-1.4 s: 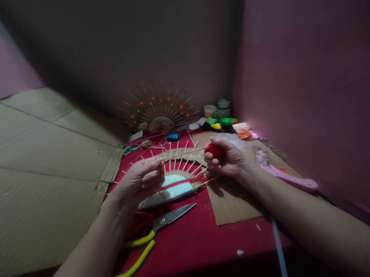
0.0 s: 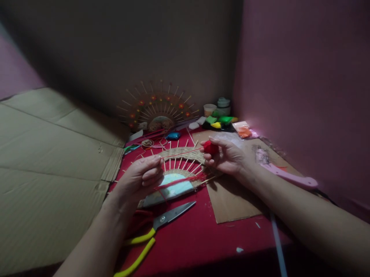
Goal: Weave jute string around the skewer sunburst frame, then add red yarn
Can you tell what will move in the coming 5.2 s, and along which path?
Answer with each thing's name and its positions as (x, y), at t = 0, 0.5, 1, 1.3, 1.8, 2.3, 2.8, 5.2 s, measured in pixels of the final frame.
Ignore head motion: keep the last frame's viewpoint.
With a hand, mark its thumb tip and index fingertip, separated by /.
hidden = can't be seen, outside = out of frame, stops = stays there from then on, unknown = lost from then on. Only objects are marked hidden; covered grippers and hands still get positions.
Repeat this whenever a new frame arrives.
small ball of red yarn: (210, 147) (208, 149) (207, 147) (208, 147) (208, 146) (208, 150) (207, 154) (200, 172)
scissors with yellow and red handles: (154, 228) (154, 228) (154, 228) (154, 228) (154, 228) (154, 228) (154, 228) (128, 230)
left hand: (163, 160)/(162, 166) (161, 159)/(162, 164) (161, 159)/(162, 163) (162, 159)/(162, 163) (162, 159)/(162, 163) (161, 159)/(161, 164) (163, 158)/(164, 158) (132, 259)/(142, 249)
right hand: (208, 140)/(207, 144) (207, 147)/(206, 144) (207, 145)/(206, 144) (207, 144)/(206, 144) (208, 145)/(202, 142) (207, 145)/(204, 146) (204, 149)/(201, 148) (194, 164)/(200, 177)

